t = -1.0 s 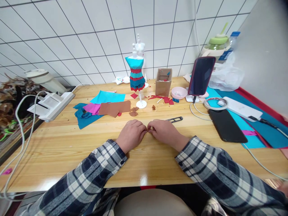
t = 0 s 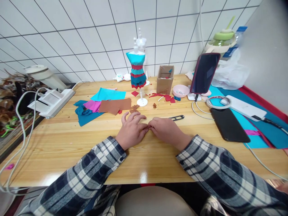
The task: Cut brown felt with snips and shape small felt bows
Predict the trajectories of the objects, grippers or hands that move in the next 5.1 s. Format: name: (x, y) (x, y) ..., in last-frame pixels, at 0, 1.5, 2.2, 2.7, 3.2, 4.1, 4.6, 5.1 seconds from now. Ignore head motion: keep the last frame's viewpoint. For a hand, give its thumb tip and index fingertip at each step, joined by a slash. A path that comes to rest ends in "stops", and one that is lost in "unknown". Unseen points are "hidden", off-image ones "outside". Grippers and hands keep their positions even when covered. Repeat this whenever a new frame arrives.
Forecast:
small brown felt bow piece: (149, 127) (144, 122) (145, 118) (148, 119) (149, 119) (148, 121) (147, 120) (148, 119)
left hand: (147, 129)/(149, 128) (143, 123)/(144, 124) (143, 120)/(143, 122) (145, 121)/(145, 123) (146, 122)/(147, 123) (147, 122)/(147, 125) (145, 120)/(145, 123) (146, 122)/(147, 124)
right hand: (151, 127)/(151, 128) (169, 112)/(170, 114) (147, 121)/(147, 125) (145, 122)/(149, 126) (146, 121)/(151, 126) (146, 123)/(151, 127) (145, 124)/(148, 128) (147, 122)/(149, 126)

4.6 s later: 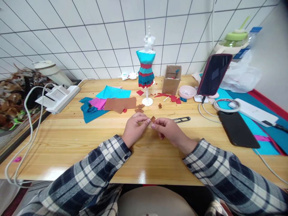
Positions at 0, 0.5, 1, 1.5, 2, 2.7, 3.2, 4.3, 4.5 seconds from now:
small brown felt bow piece: (153, 119) (154, 119) (150, 118) (154, 125) (156, 135) (155, 134) (152, 122) (157, 133) (157, 132)
left hand: (151, 120)/(151, 123) (152, 122)/(153, 124) (149, 119)/(150, 120) (149, 124)/(152, 124) (150, 133)/(156, 134) (151, 133)/(150, 134) (149, 122)/(148, 124) (153, 134)/(155, 132) (153, 132)/(154, 130)
right hand: (151, 124)/(154, 128) (153, 122)/(155, 126) (152, 123)/(153, 121) (155, 124)/(155, 125) (158, 130)/(155, 130) (158, 128)/(157, 130) (155, 127)/(154, 128) (158, 129)/(156, 129) (158, 129)/(156, 128)

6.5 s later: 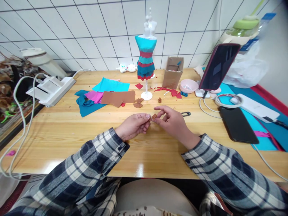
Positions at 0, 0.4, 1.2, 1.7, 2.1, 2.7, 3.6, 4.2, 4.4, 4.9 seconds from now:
left hand: (152, 116)/(152, 121) (152, 116)/(154, 124) (154, 121)/(152, 129) (152, 117)/(151, 126) (154, 121)/(153, 123) (152, 118)/(151, 125) (150, 118)/(152, 110) (151, 123)/(153, 120) (152, 124)/(153, 121) (152, 121)/(150, 121)
right hand: (153, 119)/(155, 110) (154, 120)/(155, 117) (153, 125)/(151, 118) (155, 121)/(153, 112) (157, 118)/(154, 111) (154, 120)/(151, 118) (158, 115)/(156, 115) (154, 122)/(154, 120) (154, 123)/(155, 121) (154, 121)/(152, 115)

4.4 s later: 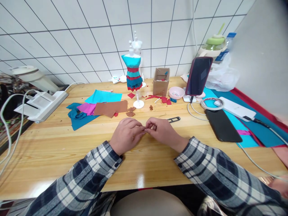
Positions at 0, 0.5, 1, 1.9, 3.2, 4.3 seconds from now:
black thread snips: (173, 120) (173, 120) (173, 120) (169, 120) (147, 127) hidden
small brown felt bow piece: (145, 128) (143, 128) (145, 129) (142, 126) (141, 123) (144, 126)
left hand: (144, 133)/(146, 129) (144, 129)/(142, 129) (144, 131)/(145, 130) (141, 128)/(141, 128) (143, 126)/(142, 125) (144, 128)/(144, 128)
right hand: (147, 130)/(147, 129) (146, 130)/(144, 123) (147, 130)/(145, 129) (167, 122)/(169, 120) (148, 122)/(148, 127) (145, 127)/(149, 129)

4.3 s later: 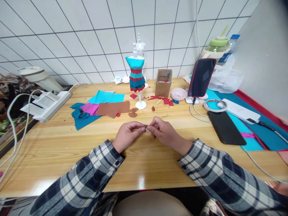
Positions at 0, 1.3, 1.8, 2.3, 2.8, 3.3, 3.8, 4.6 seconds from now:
black thread snips: hidden hidden hidden hidden hidden hidden (148, 126) (154, 144)
left hand: (147, 129)/(146, 128) (146, 128)/(145, 128) (146, 128)/(145, 128) (147, 128)/(145, 128) (146, 130)/(146, 129) (146, 130)/(148, 126) (143, 127)/(142, 126) (141, 127)/(140, 128)
right hand: (148, 127)/(151, 130) (147, 127)/(151, 130) (147, 127)/(151, 129) (147, 127)/(152, 129) (147, 129)/(151, 130) (153, 120)/(153, 120) (150, 128)/(150, 129) (146, 128)/(148, 131)

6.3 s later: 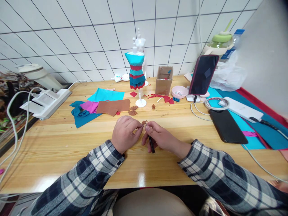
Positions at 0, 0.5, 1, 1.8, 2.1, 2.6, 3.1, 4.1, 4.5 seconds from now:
black thread snips: (151, 143) (150, 143) (150, 143) (150, 143) (160, 117) (156, 122) (155, 122) (147, 125) (147, 125)
left hand: (141, 126)/(140, 129) (142, 127)/(141, 129) (142, 126)/(140, 129) (142, 127)/(141, 130) (142, 122)/(139, 122) (148, 128)/(145, 127) (148, 129)/(147, 127) (145, 125)/(144, 125) (146, 125)/(144, 126)
right hand: (144, 126)/(146, 131) (144, 126)/(146, 131) (145, 126)/(145, 132) (144, 126)/(146, 131) (151, 121)/(153, 118) (149, 127)/(150, 128) stops

